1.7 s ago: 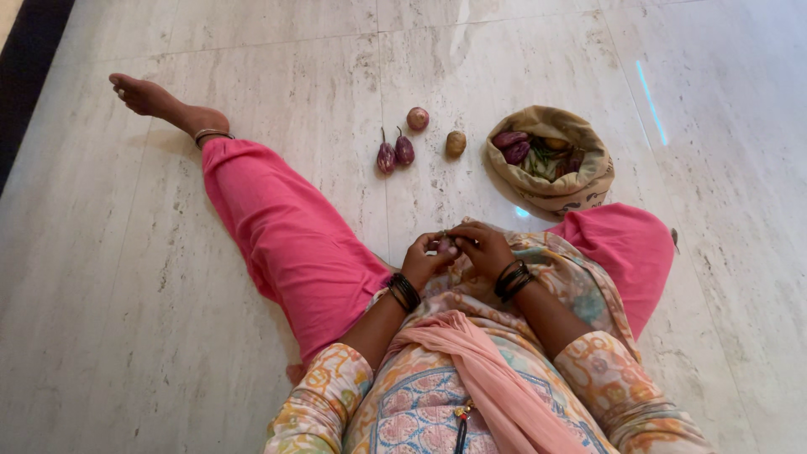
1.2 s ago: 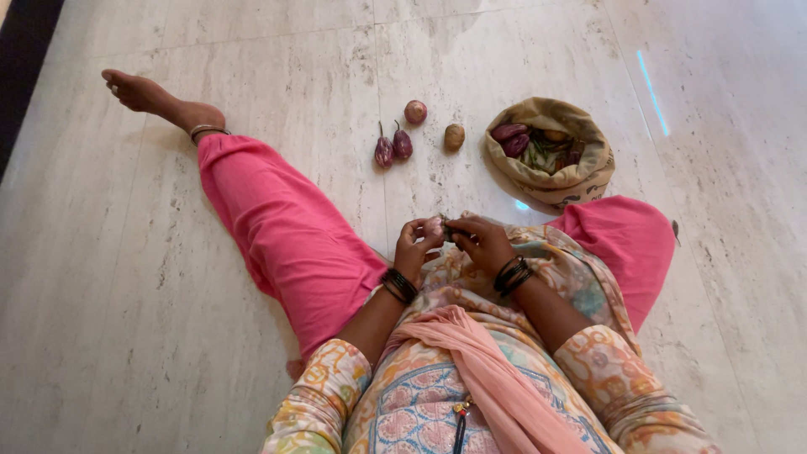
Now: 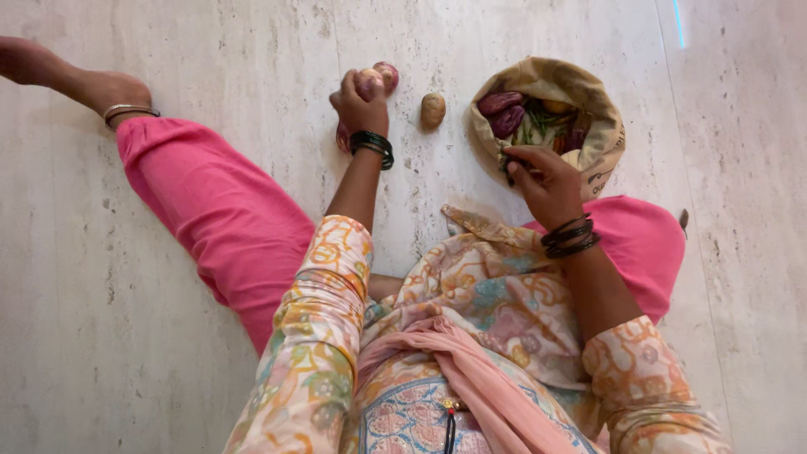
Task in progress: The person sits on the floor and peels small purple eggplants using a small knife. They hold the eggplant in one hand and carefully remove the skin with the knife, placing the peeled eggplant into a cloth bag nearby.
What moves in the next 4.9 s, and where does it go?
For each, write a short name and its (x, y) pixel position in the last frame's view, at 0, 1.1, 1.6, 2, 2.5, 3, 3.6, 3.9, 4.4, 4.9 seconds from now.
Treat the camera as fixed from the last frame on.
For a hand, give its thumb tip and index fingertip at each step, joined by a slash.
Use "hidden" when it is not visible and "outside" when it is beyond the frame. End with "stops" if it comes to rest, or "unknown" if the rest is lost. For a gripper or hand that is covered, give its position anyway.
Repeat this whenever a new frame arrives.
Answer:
small pinkish onion: (368, 83) (367, 65) (361, 79) stops
white-streaked purple eggplant: (343, 136) hidden hidden (308, 153) (310, 167) (298, 169) (306, 198) stops
small dark purple eggplant: (375, 128) (375, 128) (354, 149) (353, 160) (348, 170) (342, 180) (333, 197) stops
long-stemmed purple eggplant: (507, 121) (507, 121) (507, 121) (504, 131) (512, 141) (534, 141) (426, 252) (425, 270) (412, 260) (425, 262)
small dark green scraping tool: (507, 164) (516, 145) (518, 119) (515, 134) (511, 151) (537, 142) (467, 221) (427, 266) (410, 264) (429, 261)
left hand: (377, 80)/(352, 71) (387, 69)/(349, 55) (336, 134)/(303, 109) (340, 145)/(332, 145) (363, 168)/(347, 158) (358, 162)/(332, 136) (409, 247)/(431, 253) (413, 272)/(427, 274) (405, 260)/(417, 257) (419, 266)/(425, 257)
right hand: (512, 166)/(509, 149) (520, 147)/(517, 133) (524, 118)/(520, 105) (509, 148)/(495, 125) (505, 155)/(513, 135) (518, 145)/(530, 134) (435, 265)/(425, 248) (433, 278)/(426, 253) (424, 277)/(415, 260) (438, 272)/(429, 252)

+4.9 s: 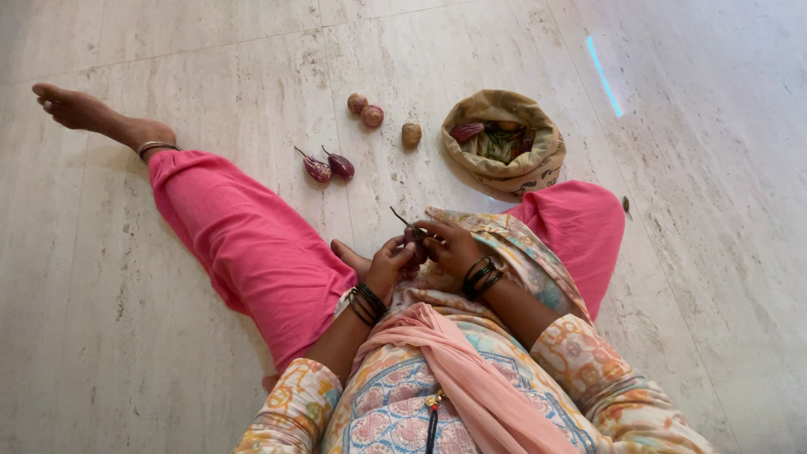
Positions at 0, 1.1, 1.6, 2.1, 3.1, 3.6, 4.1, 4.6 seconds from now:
long-stemmed purple eggplant: (415, 246) (408, 242) (418, 249) (399, 235) (416, 249) (394, 232) (401, 235) (418, 249)
small dark green scraping tool: (419, 235) (410, 237) (415, 235) (406, 240) (415, 235) (408, 249) (411, 239) (418, 233)
left hand: (410, 244)/(415, 240) (400, 238)/(409, 237) (408, 239)/(417, 243) (388, 232)/(400, 232) (407, 237)/(417, 240) (387, 230)/(395, 229) (394, 233)/(401, 229) (410, 238)/(421, 238)
right hand: (427, 244)/(419, 226) (418, 244)/(410, 230) (420, 240)/(414, 227) (421, 247)/(408, 231) (420, 236)/(417, 225) (414, 250)/(407, 242) (417, 237)/(411, 228) (423, 232)/(418, 221)

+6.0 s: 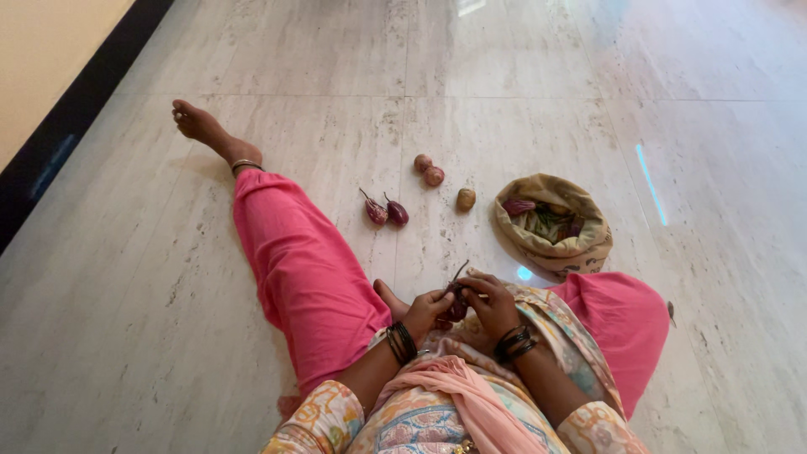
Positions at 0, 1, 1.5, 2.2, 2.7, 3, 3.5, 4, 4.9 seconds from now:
long-stemmed purple eggplant: (455, 304) (451, 306) (447, 299) (447, 311) (437, 295) (449, 310) (444, 299) (437, 290) (449, 300)
small dark green scraping tool: (456, 290) (455, 291) (452, 291) (455, 295) (445, 307) (457, 297) (457, 297) (444, 306) (457, 288)
left hand: (450, 292)/(459, 298) (449, 292)/(457, 298) (440, 287)/(451, 293) (446, 293)/(456, 300) (431, 288)/(440, 287) (446, 296)/(455, 293) (441, 290)/(451, 293) (430, 284)/(441, 286) (445, 291)/(455, 296)
right hand: (465, 292)/(462, 280) (463, 293)/(459, 279) (461, 299)/(454, 284) (461, 298)/(454, 285) (455, 310)/(446, 298) (463, 297)/(457, 284) (463, 299)/(456, 286) (455, 310)/(446, 297) (465, 297)/(460, 283)

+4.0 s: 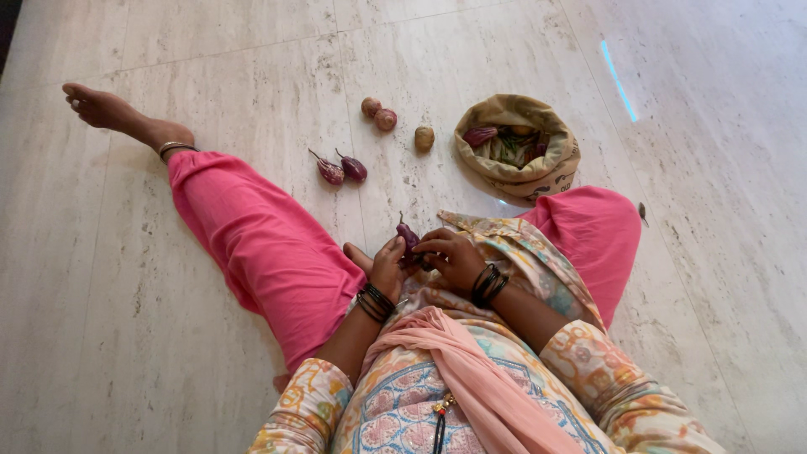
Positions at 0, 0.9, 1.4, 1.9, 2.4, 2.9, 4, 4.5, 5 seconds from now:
long-stemmed purple eggplant: (409, 242) (422, 250) (404, 238) (425, 247) (428, 250) (409, 240) (426, 250) (429, 254) (407, 242)
small dark green scraping tool: (416, 257) (426, 237) (422, 245) (430, 233) (437, 241) (420, 251) (428, 231) (430, 231) (420, 250)
left hand: (401, 238)/(412, 238) (417, 242)/(427, 245) (395, 235)/(408, 235) (416, 242)/(426, 246) (419, 244)/(430, 248) (401, 236)/(413, 240) (418, 245)/(426, 241) (422, 247)/(430, 243) (402, 236)/(411, 237)
right hand: (428, 259)/(416, 248) (436, 243)/(427, 231) (428, 261)/(418, 234) (434, 239)/(435, 225) (438, 235)/(438, 220) (425, 250)/(420, 241) (437, 237)/(433, 228) (436, 239)/(436, 223) (427, 255)/(420, 248)

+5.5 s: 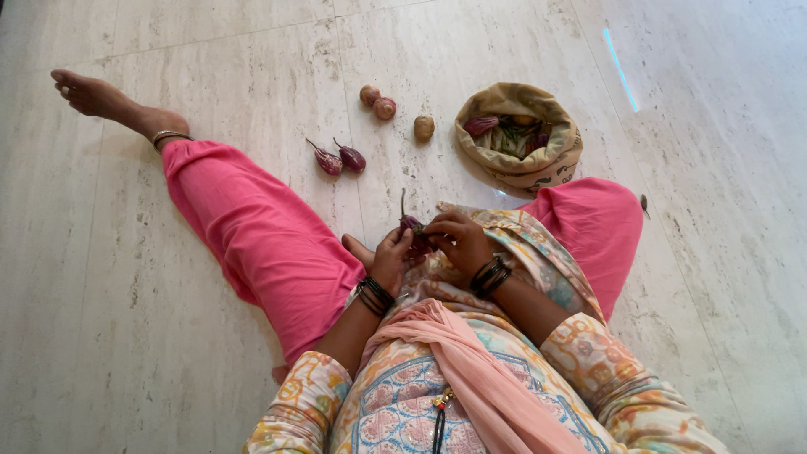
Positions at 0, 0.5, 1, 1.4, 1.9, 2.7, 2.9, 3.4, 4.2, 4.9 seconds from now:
long-stemmed purple eggplant: (414, 235) (429, 244) (411, 234) (416, 237) (426, 244) (429, 246) (413, 236) (425, 243) (429, 247) (424, 240)
left hand: (408, 231)/(417, 231) (419, 236)/(431, 234) (409, 231)/(415, 227) (411, 234)/(415, 225) (418, 233)/(429, 233) (421, 237)/(430, 234) (406, 232)/(415, 229) (420, 237)/(429, 236) stops
right hand: (433, 239)/(427, 230) (439, 231)/(435, 219) (428, 242)/(424, 232) (433, 234)/(429, 226) (434, 233)/(429, 225) (436, 233)/(432, 224) (428, 239)/(423, 230) (437, 233)/(433, 225) (438, 230)/(433, 214) (438, 233)/(432, 218)

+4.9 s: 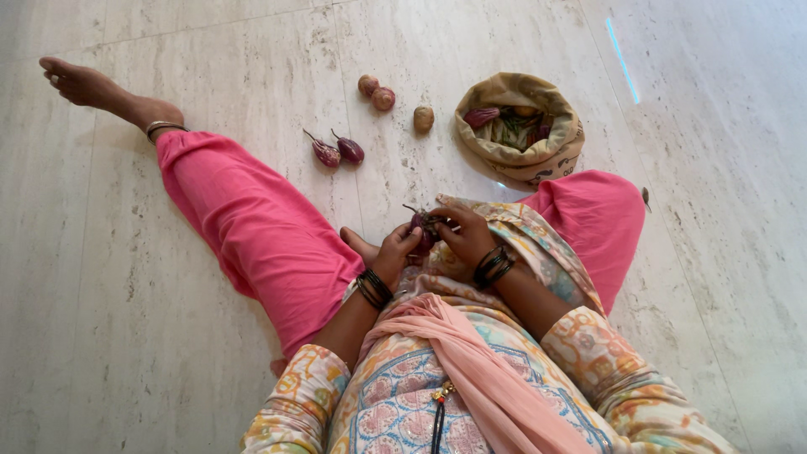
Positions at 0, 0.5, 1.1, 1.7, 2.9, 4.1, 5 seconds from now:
long-stemmed purple eggplant: (422, 233) (406, 229) (413, 230) (426, 237) (408, 225) (426, 235) (415, 225)
small dark green scraping tool: (431, 224) (415, 233) (426, 229) (431, 222) (410, 241) (427, 222) (420, 234)
left hand: (417, 229)/(425, 228) (400, 222)/(410, 223) (409, 226)/(417, 221) (416, 229)/(426, 223) (400, 222)/(409, 223) (415, 228)/(425, 222) (405, 225)/(413, 223)
right hand: (437, 226)/(431, 211) (427, 242)/(417, 232) (432, 229)/(425, 219) (437, 225)/(430, 211) (428, 242)/(414, 231) (439, 225)/(429, 213) (434, 234)/(420, 225)

